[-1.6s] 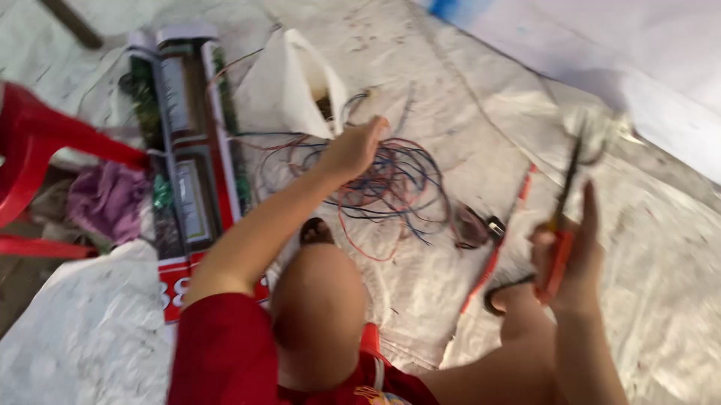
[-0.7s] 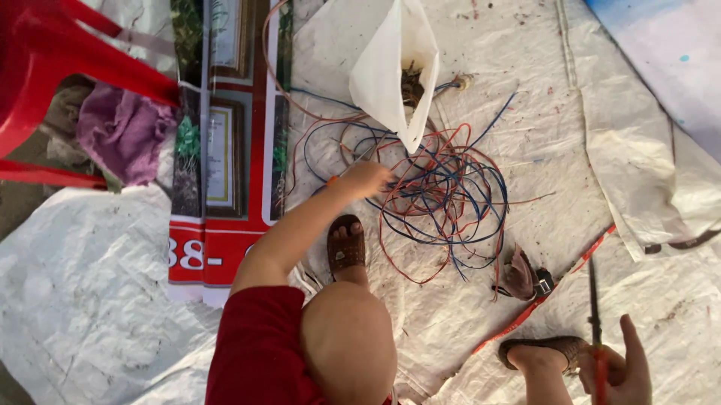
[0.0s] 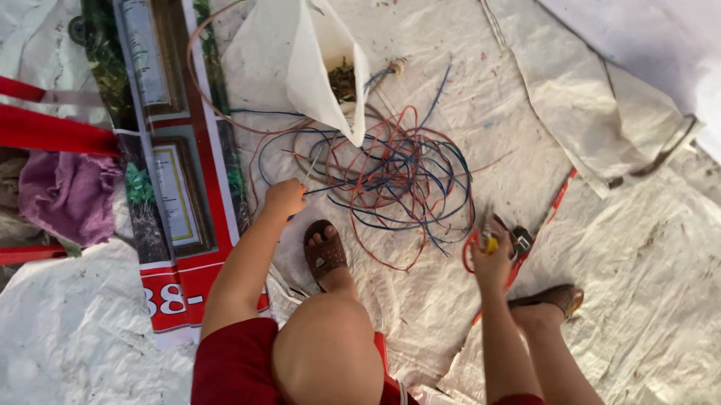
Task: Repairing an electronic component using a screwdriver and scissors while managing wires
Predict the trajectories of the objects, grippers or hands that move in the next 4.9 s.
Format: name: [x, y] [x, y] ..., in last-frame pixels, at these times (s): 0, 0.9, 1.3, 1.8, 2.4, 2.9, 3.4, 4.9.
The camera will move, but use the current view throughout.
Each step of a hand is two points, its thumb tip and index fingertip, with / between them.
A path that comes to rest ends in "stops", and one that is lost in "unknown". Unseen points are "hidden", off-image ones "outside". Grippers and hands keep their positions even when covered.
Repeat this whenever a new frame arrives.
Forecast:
scissors with red and yellow handles: [486, 234] [469, 245] stops
screwdriver with orange and blue handle: [300, 191] [373, 199] [428, 204] [576, 213] [564, 197] [569, 193] [573, 194] [588, 206]
white plastic container of small parts: [321, 73] [321, 73] [321, 73] [332, 56] [332, 98] [336, 92] [344, 98] [324, 77]
left hand: [306, 202]/[296, 193] [382, 211]/[369, 204] [397, 190]/[395, 186] [341, 110]/[343, 108] [333, 166]/[341, 127] [363, 158]/[376, 113] [374, 149]/[379, 130] [358, 112]/[360, 104]
right hand: [473, 244]/[507, 234] [444, 226]/[440, 228] [419, 226]/[421, 222] [592, 231]/[582, 228] [591, 213]/[572, 217] [598, 209]/[580, 212] [601, 210]/[583, 212] [599, 223]/[591, 217]

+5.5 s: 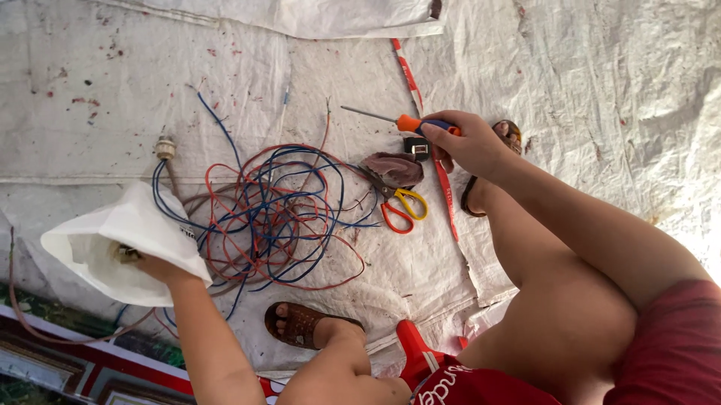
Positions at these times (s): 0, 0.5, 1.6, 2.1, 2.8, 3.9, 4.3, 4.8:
screwdriver with orange and blue handle: [406, 123] [410, 121] [600, 334] [558, 308] [502, 280] [537, 372] [518, 403] [524, 402]
white plastic container of small parts: [126, 247] [136, 248] [107, 303] stops
small white plastic switch: hidden hidden outside outside [238, 327] outside outside outside
left hand: [196, 248]/[187, 244] [181, 224]/[171, 227] outside outside/[497, 396] [209, 331]/[257, 316] outside/[244, 402] outside outside
right hand: [426, 129]/[421, 124] [429, 127]/[426, 122] [550, 404]/[540, 352] [485, 383]/[518, 330] [487, 324]/[485, 306] [556, 396]/[558, 362] outside/[543, 399] outside/[561, 390]

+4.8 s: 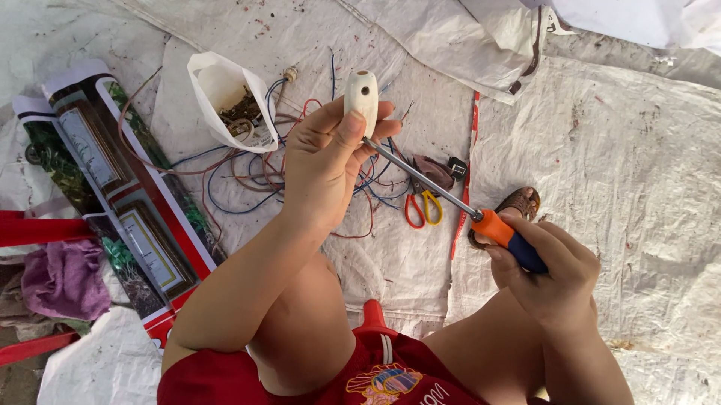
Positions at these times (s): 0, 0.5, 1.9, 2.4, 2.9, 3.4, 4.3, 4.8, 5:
screwdriver with orange and blue handle: [484, 220] [481, 221] [452, 228] [475, 227] [476, 210] [471, 136] [469, 166] [453, 183] [452, 189]
small white plastic switch: [360, 104] [371, 107] [332, 104] [341, 110] [356, 100] [349, 83] [351, 84] [353, 83] [356, 81]
left hand: [360, 117]/[370, 95] [383, 129]/[365, 93] [329, 113]/[333, 99] [345, 124]/[342, 88] [364, 118]/[353, 81] [363, 93]/[349, 80] [364, 95]/[349, 76] [366, 96]/[350, 75] [367, 95]/[353, 71]
right hand: [496, 249]/[511, 217] [487, 243]/[508, 219] [472, 251]/[461, 248] [487, 251]/[496, 223] [484, 229]/[502, 207] [483, 151]/[491, 133] [484, 180]/[488, 160] [464, 195]/[462, 180] [467, 190]/[456, 206]

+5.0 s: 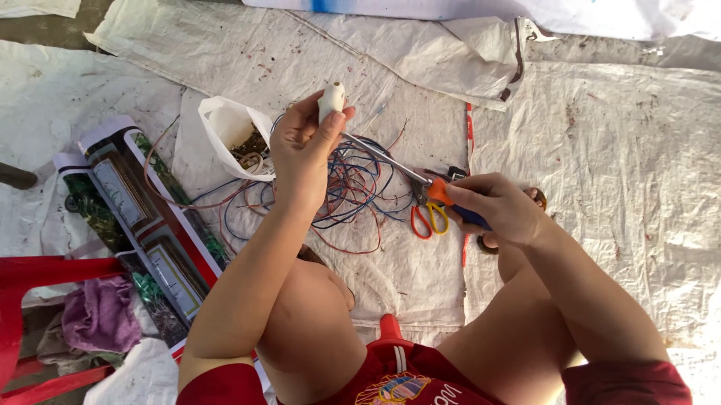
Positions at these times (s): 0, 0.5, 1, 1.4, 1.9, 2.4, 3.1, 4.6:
screwdriver with orange and blue handle: [436, 189] [427, 188] [427, 201] [423, 207] [419, 188] [419, 185] [415, 199] [419, 199]
small white plastic switch: [332, 102] [328, 106] [328, 110] [320, 106] [318, 103] [326, 103] [328, 95] [331, 118]
left hand: [341, 112]/[330, 94] [337, 117]/[325, 95] [331, 117]/[324, 97] [319, 115]/[317, 94] [318, 112]/[314, 95] [327, 105]/[323, 91] [326, 104]/[325, 86] [342, 116]/[338, 118]
right hand: [450, 189]/[442, 205] [431, 205]/[439, 185] [437, 198]/[445, 225] [435, 199]/[422, 235] [418, 205]/[431, 189] [421, 193]/[425, 187] [423, 194]/[416, 216] [413, 226]/[419, 185]

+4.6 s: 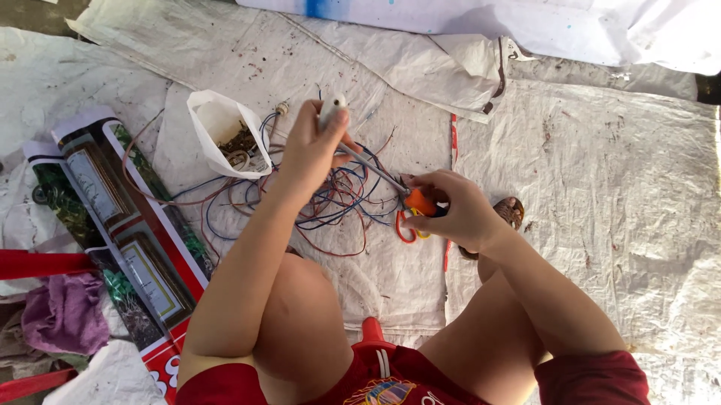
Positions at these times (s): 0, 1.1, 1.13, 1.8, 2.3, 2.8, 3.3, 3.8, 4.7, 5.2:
screwdriver with orange and blue handle: [412, 197] [420, 200] [420, 200] [423, 203] [419, 202] [425, 180] [411, 199] [418, 204] [425, 194] [427, 187]
small white plastic switch: [332, 113] [296, 121] [297, 122] [313, 122] [328, 119] [316, 117] [323, 118] [331, 120] [322, 120] [322, 121]
left hand: [344, 109]/[338, 113] [259, 99]/[306, 110] [261, 101]/[308, 112] [284, 120]/[320, 120] [307, 115]/[330, 116] [301, 106]/[321, 113] [305, 104]/[324, 112] [315, 112]/[334, 112] [333, 109]/[339, 122] [332, 106]/[339, 118]
right hand: [406, 223]/[413, 183] [429, 216]/[415, 195] [428, 214]/[414, 192] [431, 216]/[417, 190] [426, 213]/[425, 187] [437, 183]/[426, 172] [410, 210]/[417, 195] [430, 202]/[417, 193] [426, 201]/[426, 181] [428, 187]/[437, 175]

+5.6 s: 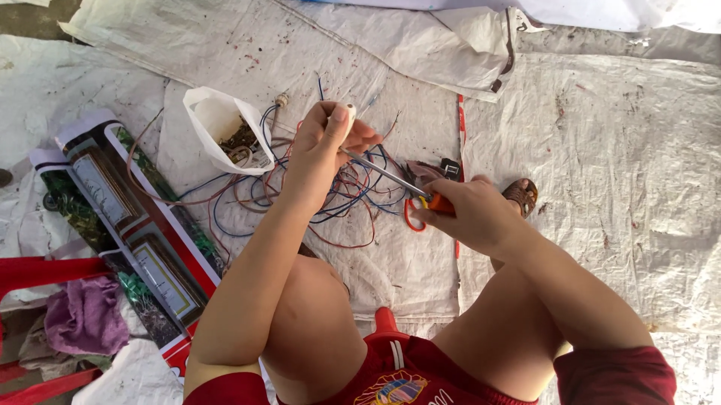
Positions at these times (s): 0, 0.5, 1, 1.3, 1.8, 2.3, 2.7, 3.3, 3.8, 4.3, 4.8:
screwdriver with orange and blue handle: [434, 200] [434, 220] [435, 237] [429, 212] [422, 187] [426, 181] [432, 185] [430, 188] [420, 214] [421, 230] [420, 216]
small white plastic switch: [348, 119] [346, 116] [338, 121] [351, 108] [338, 101] [339, 99] [341, 111] [335, 123] [328, 116] [316, 122] [325, 119]
left hand: [340, 111]/[350, 115] [338, 117]/[352, 112] [310, 114]/[353, 112] [333, 104]/[356, 103] [337, 102]/[343, 101] [331, 96]/[339, 101] [336, 106]/[344, 109] [317, 105]/[339, 115] [306, 103]/[335, 104] [286, 115]/[328, 109] [304, 123]/[332, 111]
right hand: [419, 213]/[428, 193] [436, 233]/[406, 221] [439, 233]/[406, 264] [419, 225]/[406, 227] [417, 198]/[426, 175] [422, 192]/[422, 174] [421, 197]/[417, 163] [423, 199]/[424, 167] [419, 218]/[411, 232] [436, 219]/[423, 258] [419, 226]/[419, 241]

